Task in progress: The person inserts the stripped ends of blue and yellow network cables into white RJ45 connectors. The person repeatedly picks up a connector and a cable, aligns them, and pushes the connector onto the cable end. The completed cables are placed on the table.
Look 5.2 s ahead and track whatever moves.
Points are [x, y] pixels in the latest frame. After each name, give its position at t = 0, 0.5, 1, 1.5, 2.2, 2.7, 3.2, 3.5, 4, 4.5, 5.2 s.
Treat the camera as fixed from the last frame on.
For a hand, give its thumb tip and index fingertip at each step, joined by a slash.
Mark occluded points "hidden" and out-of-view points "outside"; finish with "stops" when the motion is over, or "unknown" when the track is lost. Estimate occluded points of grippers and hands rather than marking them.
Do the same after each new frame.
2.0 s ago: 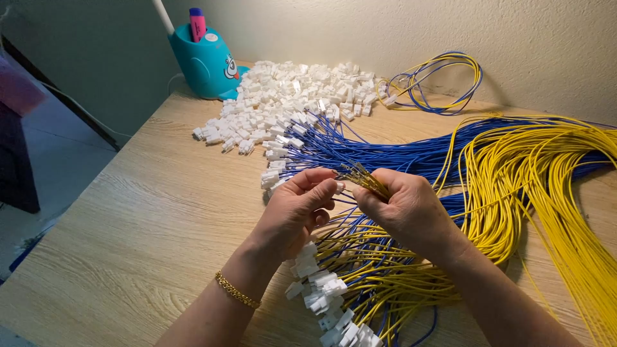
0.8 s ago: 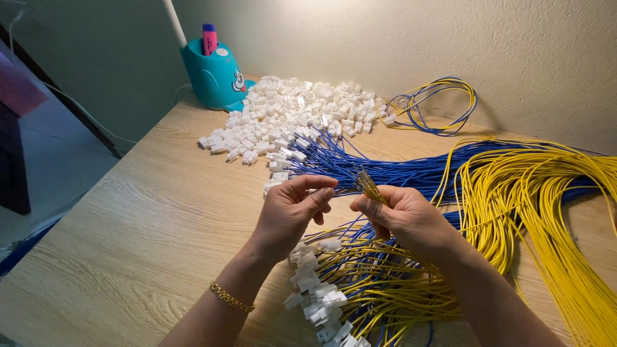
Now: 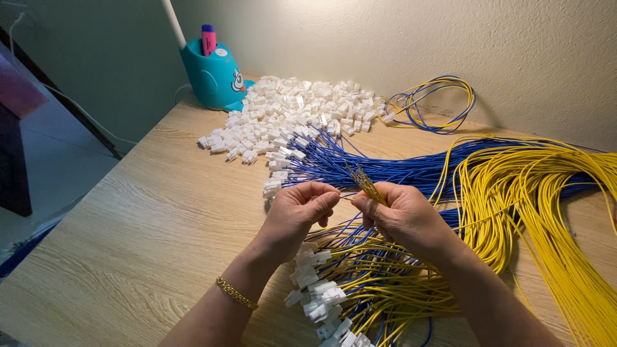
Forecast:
bunch of yellow wires with metal tips: [370, 189] [379, 188] [376, 191] [374, 193] [370, 198] [371, 198] [385, 182] [404, 163] stops
white connector with blue wire: hidden [331, 194] [335, 196] [337, 197] [345, 207] [346, 206] [341, 234] hidden hidden hidden hidden
left hand: [339, 195]/[340, 192] [331, 194]/[336, 180] [326, 192]/[337, 183] [327, 192]/[337, 184] [338, 203]/[344, 196] [339, 203]/[345, 195] [337, 235]/[345, 224] [304, 158]/[310, 149] [344, 175]/[340, 167] [338, 169]/[338, 166] [337, 167]/[336, 164]
right hand: [358, 200]/[358, 214] [364, 198]/[365, 211] [365, 204]/[363, 215] [367, 204]/[365, 218] [364, 211]/[361, 222] [365, 212]/[361, 222] [371, 189]/[369, 214] [394, 167]/[383, 185] [395, 164]/[383, 181] [393, 167]/[383, 186] [392, 167]/[380, 187]

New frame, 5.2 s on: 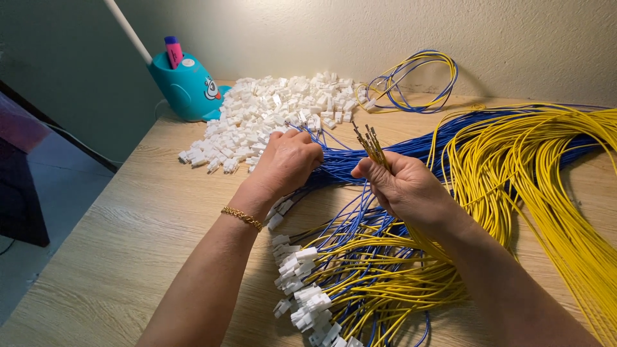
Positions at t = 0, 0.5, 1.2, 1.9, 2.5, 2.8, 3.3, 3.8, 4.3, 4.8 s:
bunch of yellow wires with metal tips: [377, 155] [376, 155] [372, 165] [364, 164] [352, 188] [350, 192] [359, 184] [362, 185] [361, 183] [356, 187]
left hand: [318, 164]/[317, 162] [316, 162]/[315, 158] [307, 162]/[287, 115] [296, 183]/[300, 169] [306, 190]/[312, 180] [314, 197]/[319, 192] [312, 194]/[319, 184] [305, 190]/[313, 178] [305, 189]/[311, 179] [313, 193]/[316, 184]
right hand: [364, 160]/[357, 181] [364, 161]/[358, 180] [354, 173]/[354, 174] [353, 171]/[356, 187] [339, 199]/[345, 215] [334, 201]/[339, 214] [340, 195]/[343, 201] [336, 202]/[343, 201] [343, 199]/[347, 201] [340, 198]/[345, 203]

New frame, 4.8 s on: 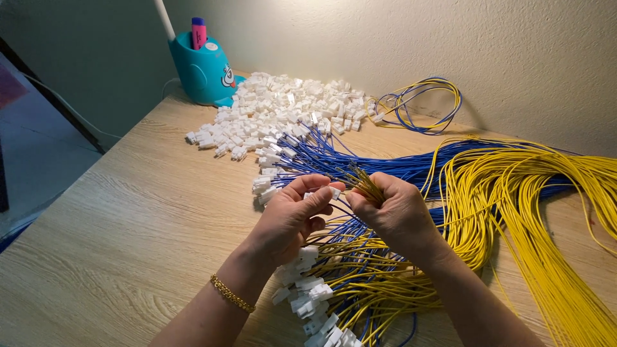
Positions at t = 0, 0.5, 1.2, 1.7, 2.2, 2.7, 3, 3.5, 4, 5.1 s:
bunch of yellow wires with metal tips: [368, 189] [364, 191] [365, 180] [354, 192] [362, 187] [364, 188] [369, 187] [370, 189] [370, 189] [362, 192]
white connector with blue wire: [335, 193] [336, 194] [306, 252] stops
white connector with blue wire: [308, 196] [311, 197] hidden hidden hidden [320, 185] [321, 184] [320, 186] [321, 186] [331, 195]
left hand: [329, 188]/[330, 180] [333, 190]/[334, 184] [306, 191]/[322, 183] [329, 190]/[331, 188] [323, 186]/[329, 180] [316, 188]/[325, 169] [315, 186]/[324, 168] [317, 189]/[322, 168] [317, 189]/[322, 167] [331, 199]/[338, 179]
right hand: [351, 197]/[355, 203] [349, 199]/[349, 205] [352, 184]/[356, 207] [341, 197]/[344, 215] [348, 192]/[349, 199] [349, 197]/[348, 197] [351, 197]/[351, 196] [350, 197]/[350, 196] [350, 197]/[353, 197] [349, 199]/[350, 204]

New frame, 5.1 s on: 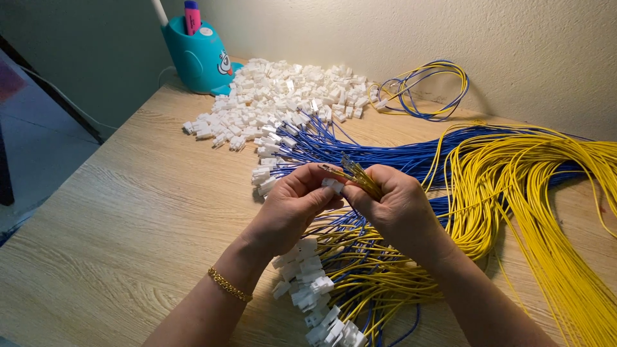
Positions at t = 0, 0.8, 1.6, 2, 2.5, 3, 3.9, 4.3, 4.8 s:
bunch of yellow wires with metal tips: [364, 181] [376, 166] [370, 165] [376, 165] [372, 165] [372, 167] [374, 173] stops
white connector with blue wire: [333, 185] [348, 264] [305, 243] stops
white connector with blue wire: hidden hidden hidden hidden hidden [282, 154] [320, 171] [322, 175] [322, 176]
left hand: [332, 189]/[339, 168] [326, 261]/[356, 228] [281, 169]/[285, 163] [274, 169]/[263, 154] [271, 166]/[271, 157] [285, 160]/[292, 143] [313, 169]/[323, 164] [315, 171]/[325, 167] [318, 175]/[326, 167]
right hand: [351, 189]/[352, 194] [360, 172]/[359, 190] [356, 177]/[354, 182] [360, 174]/[357, 176] [359, 176]/[355, 177] [358, 178]/[354, 178] stops

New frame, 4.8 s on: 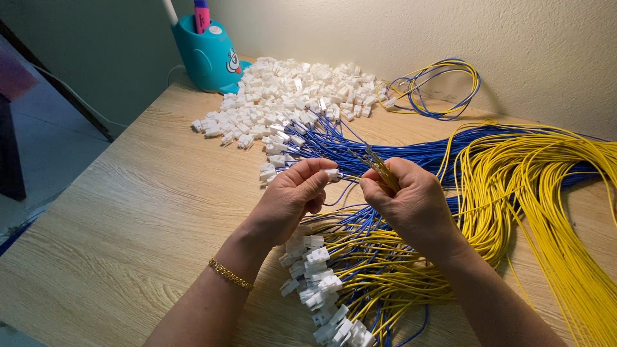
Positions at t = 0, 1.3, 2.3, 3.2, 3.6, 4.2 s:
bunch of yellow wires with metal tips: [386, 174] [375, 182] [366, 183] [379, 172] [366, 181] [377, 170]
white connector with blue wire: [331, 174] [342, 186] hidden hidden hidden hidden
left hand: [326, 173]/[335, 165] [336, 186]/[344, 179] [333, 185]/[338, 163] [307, 169]/[306, 149] [315, 162]/[323, 151] [323, 168]/[334, 161]
right hand: [364, 181]/[364, 181] [358, 186]/[361, 190] [353, 189]/[350, 210] [363, 178]/[358, 182] [349, 186]/[345, 194] [359, 173]/[358, 181]

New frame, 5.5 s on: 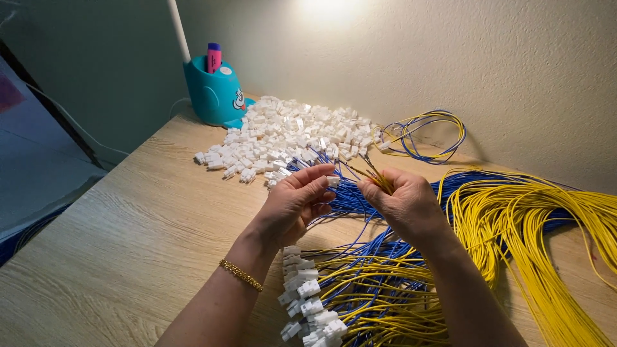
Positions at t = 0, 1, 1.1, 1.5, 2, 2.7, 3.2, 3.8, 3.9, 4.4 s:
white connector with blue wire: [332, 181] [336, 183] [334, 180] [332, 179] [335, 182] [342, 186] [348, 191] hidden hidden hidden
left hand: [325, 178]/[332, 167] [331, 182]/[331, 166] [328, 179]/[330, 165] [325, 179]/[328, 164] [329, 182]/[330, 166] [336, 186]/[337, 170] [346, 192]/[346, 175] [340, 185]/[349, 176] [341, 184]/[347, 173] [344, 183]/[346, 181]
right hand: [363, 184]/[364, 196] [362, 185]/[364, 199] [363, 184]/[366, 201] [368, 184]/[366, 201] [365, 185]/[365, 202] [365, 187]/[364, 204] [363, 188]/[364, 206] [367, 180]/[375, 214] [361, 186]/[370, 217] [359, 186]/[360, 204]

